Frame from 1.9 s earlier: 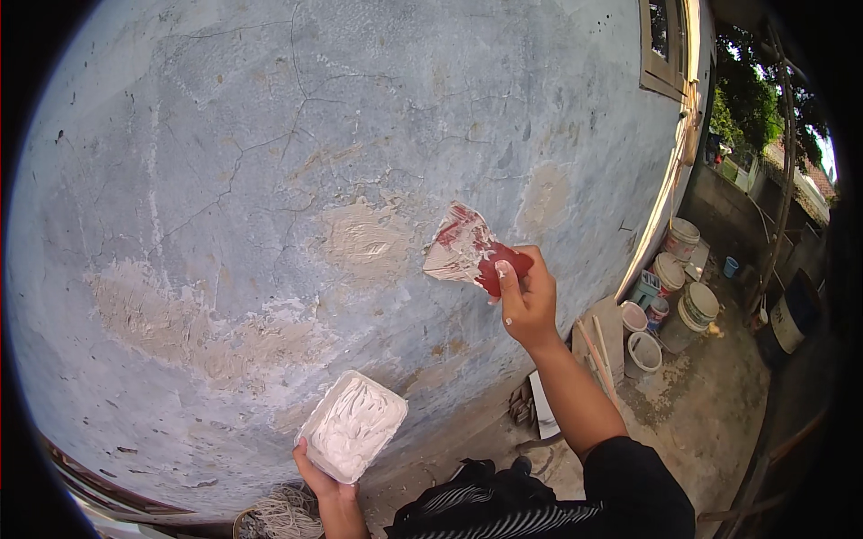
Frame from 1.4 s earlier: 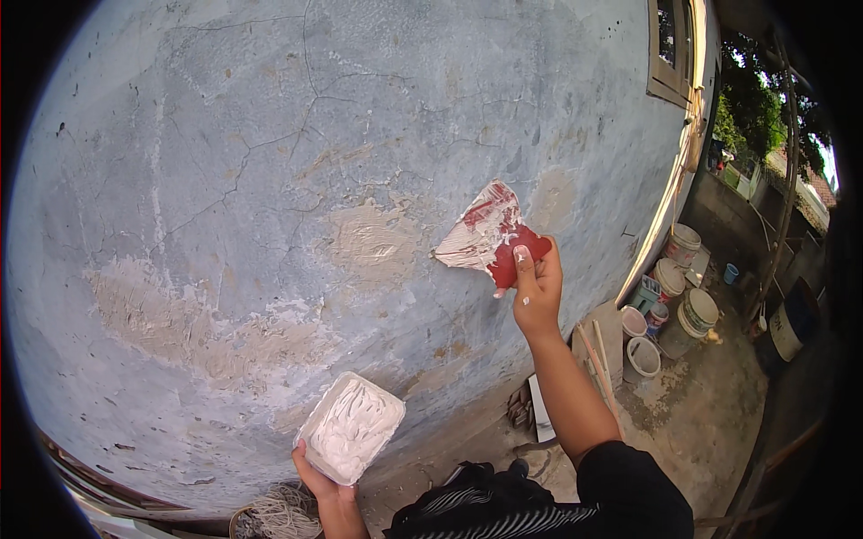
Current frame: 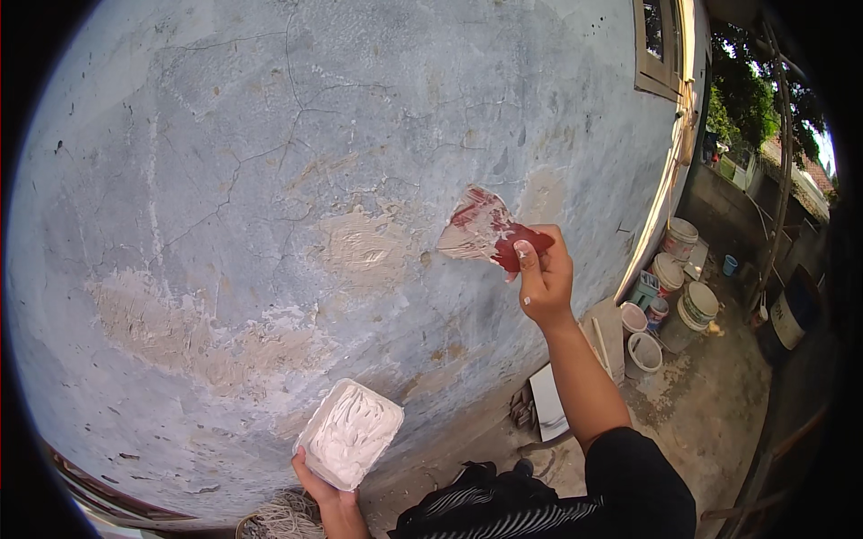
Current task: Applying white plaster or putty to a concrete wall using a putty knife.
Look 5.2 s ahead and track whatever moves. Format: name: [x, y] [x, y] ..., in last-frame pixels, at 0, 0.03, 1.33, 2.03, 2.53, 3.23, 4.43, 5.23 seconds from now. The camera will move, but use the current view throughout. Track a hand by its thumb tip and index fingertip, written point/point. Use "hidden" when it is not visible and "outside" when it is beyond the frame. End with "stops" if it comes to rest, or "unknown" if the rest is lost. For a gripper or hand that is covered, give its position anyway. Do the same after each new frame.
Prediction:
red putty knife: [492, 236] [490, 236] [480, 270] [478, 260] [474, 258] [490, 253] [475, 257] [475, 260]
white plastic tub of putty: [349, 434] [348, 433] hidden hidden [354, 431] [358, 435] [370, 429] hidden
right hand: [511, 246]/[509, 240] [514, 245]/[512, 240] [503, 280]/[499, 278] [508, 278]/[509, 269] [496, 281]/[500, 271] [508, 281]/[511, 274] [493, 282]/[497, 275] [497, 286]/[501, 279]

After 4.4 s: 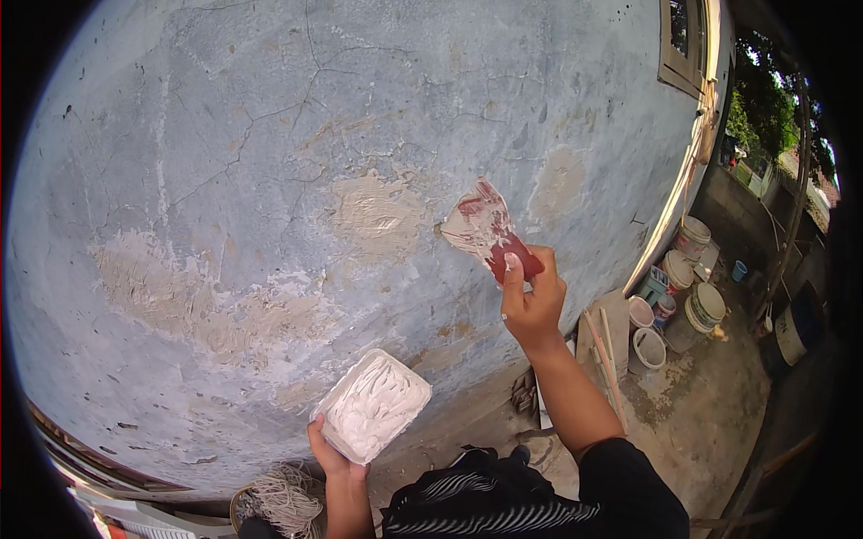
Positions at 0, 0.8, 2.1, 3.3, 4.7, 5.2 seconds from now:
red putty knife: [491, 234] [490, 237] [522, 227] [513, 228] [509, 232] [487, 233]
white plastic tub of putty: [372, 406] hidden [340, 413] [345, 412] [354, 417] hidden
right hand: [508, 261]/[512, 255] [512, 266]/[516, 259] [521, 256]/[525, 251] [526, 257]/[531, 253] [510, 259]/[515, 255] [504, 259]/[508, 254]

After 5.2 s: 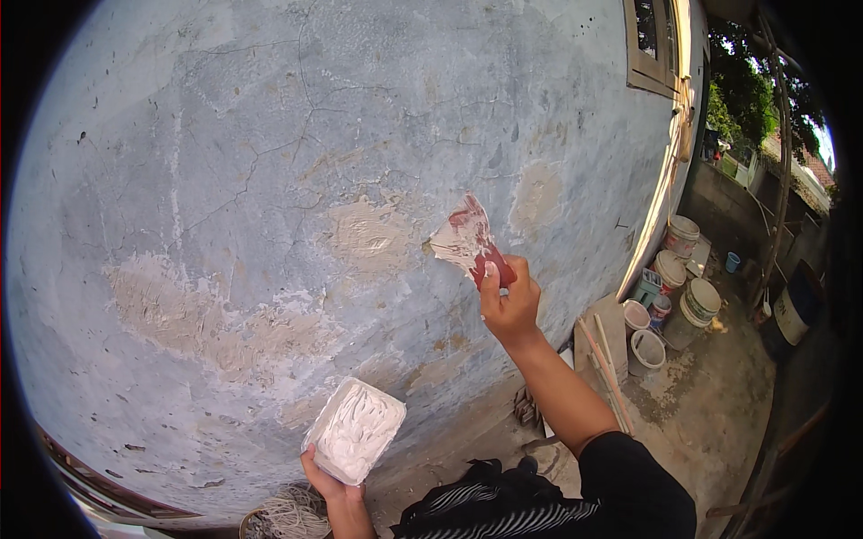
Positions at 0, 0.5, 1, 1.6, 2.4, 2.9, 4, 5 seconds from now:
red putty knife: [471, 247] [485, 245] [471, 252] [474, 253] [478, 244] [477, 255] [470, 253] [529, 265]
right hand: [488, 269]/[491, 264] [502, 271]/[506, 267] [489, 275]/[493, 270] [490, 277]/[494, 272] [492, 268]/[498, 264] [497, 281]/[504, 274] [491, 276]/[497, 268] [557, 271]/[548, 258]

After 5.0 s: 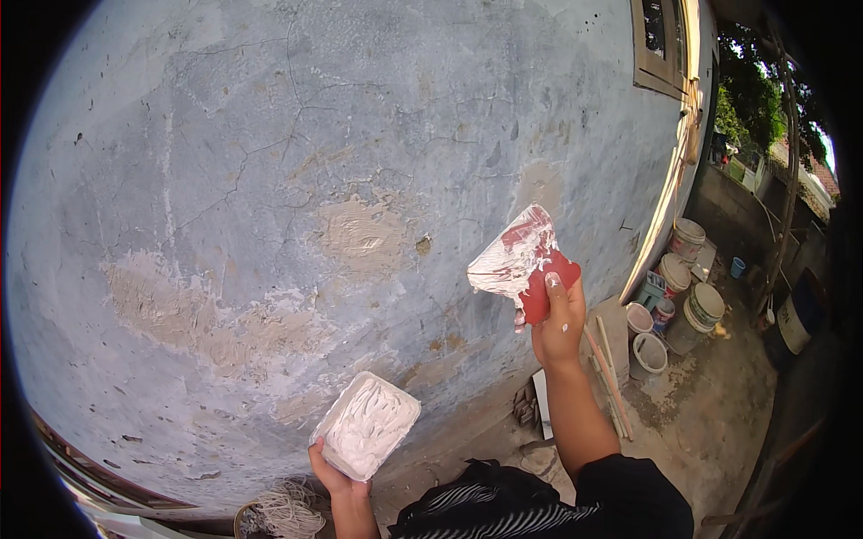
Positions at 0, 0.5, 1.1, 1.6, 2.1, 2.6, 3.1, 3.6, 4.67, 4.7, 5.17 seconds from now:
red putty knife: [526, 265] [536, 292] [493, 272] [463, 302] [465, 320] [464, 362] [449, 391] [446, 372] [409, 294] [406, 292] [394, 316]
white plastic tub of putty: [365, 426] [400, 414] [398, 436] [377, 429] [380, 414] [424, 412] [410, 413] [400, 415] [386, 421] stops
left hand: [317, 440]/[338, 415] [347, 428]/[368, 403] [354, 462]/[366, 431] [331, 452]/[343, 422] [330, 431]/[347, 406] [375, 423]/[393, 403] [367, 426]/[382, 405] [358, 429]/[373, 407] [342, 444]/[355, 419] stops
right hand: [554, 273]/[545, 258] [560, 298]/[549, 288] [519, 290]/[510, 271] [485, 326]/[466, 309] [492, 343]/[485, 326] [484, 366]/[483, 359] [470, 403]/[473, 396] [469, 378]/[457, 367] [431, 320]/[411, 309] [429, 319]/[408, 308] [418, 339]/[397, 328]

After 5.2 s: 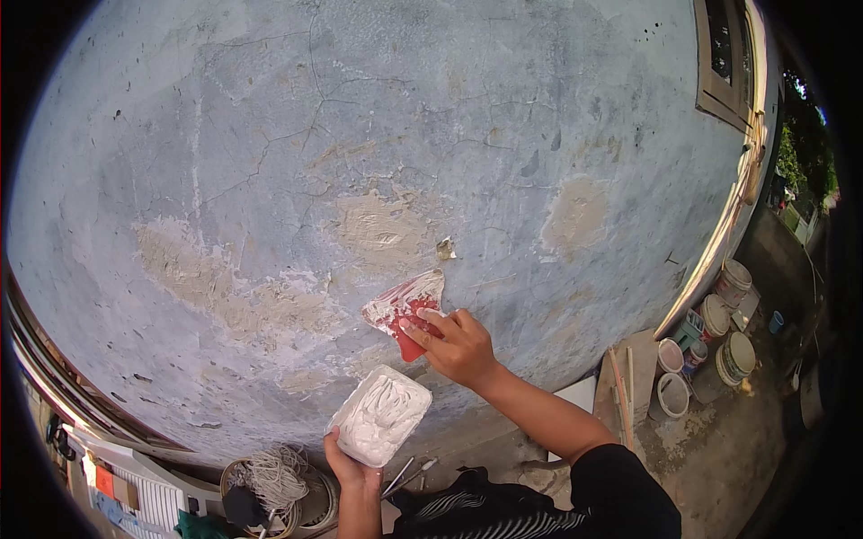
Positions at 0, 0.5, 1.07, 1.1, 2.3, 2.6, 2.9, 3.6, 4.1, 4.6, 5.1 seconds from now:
red putty knife: [409, 313] [466, 312] [440, 385] [442, 384] [493, 330] [475, 311] [426, 289] [416, 289] [443, 329] [412, 275] [369, 310]
white plastic tub of putty: [379, 415] [383, 415] [393, 412] [393, 412] [399, 412] [401, 411] [393, 412] [388, 412] [379, 416] [362, 420] [365, 421]
left hand: [334, 429]/[354, 405] [337, 428]/[357, 406] [343, 420]/[365, 400] [344, 420]/[366, 400] [353, 417]/[376, 400] [355, 416]/[377, 399] [348, 419]/[370, 401] [344, 418]/[364, 401] [336, 425]/[355, 406] [318, 432]/[336, 412] [319, 433]/[338, 412]
right hand: [429, 340]/[408, 326] [490, 332]/[481, 319] [460, 389]/[451, 381] [462, 391]/[453, 382] [506, 349]/[505, 331] [489, 335]/[488, 318] [445, 319]/[429, 304] [433, 317]/[410, 302] [448, 358]/[447, 339] [423, 308]/[410, 282] [392, 341]/[372, 320]

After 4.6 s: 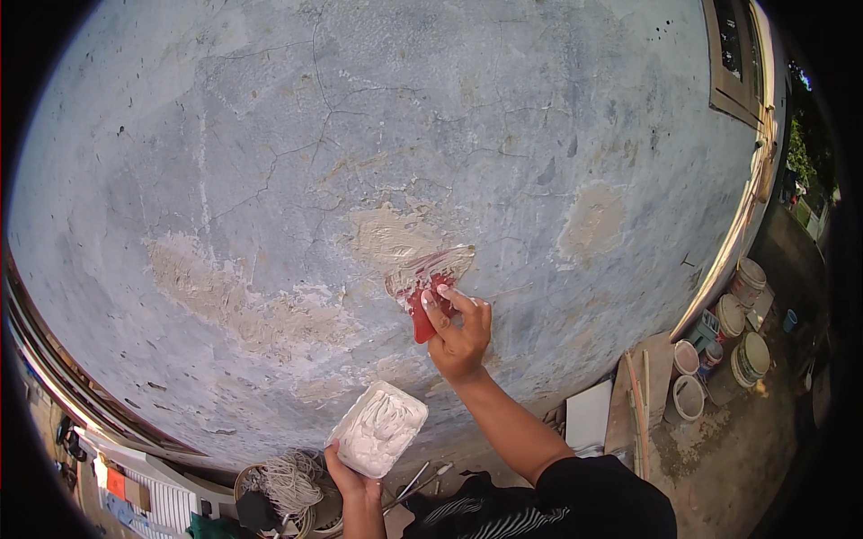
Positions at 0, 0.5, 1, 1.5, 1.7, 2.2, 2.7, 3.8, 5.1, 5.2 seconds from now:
red putty knife: [429, 286] [386, 322] [464, 274] [520, 258] [551, 247] [462, 284] [441, 358] [461, 283] [563, 240] [524, 248]
white plastic tub of putty: [379, 429] [381, 429] [395, 426] [400, 425] [397, 426] [398, 426] [394, 428] [389, 429] stops
left hand: [334, 440]/[353, 420] [336, 441]/[355, 420] [347, 437]/[367, 418] [353, 434]/[373, 415] [351, 436]/[371, 417] [353, 434]/[373, 416] [351, 437]/[370, 417] [345, 439]/[363, 421] stops
right hand: [440, 319]/[428, 293] [409, 352]/[389, 332] [487, 282]/[485, 278] [541, 263]/[543, 263] [562, 267]/[563, 255] [463, 322]/[450, 296] [464, 375]/[446, 357] [480, 284]/[480, 274] [571, 259]/[577, 241] [527, 274]/[531, 251]

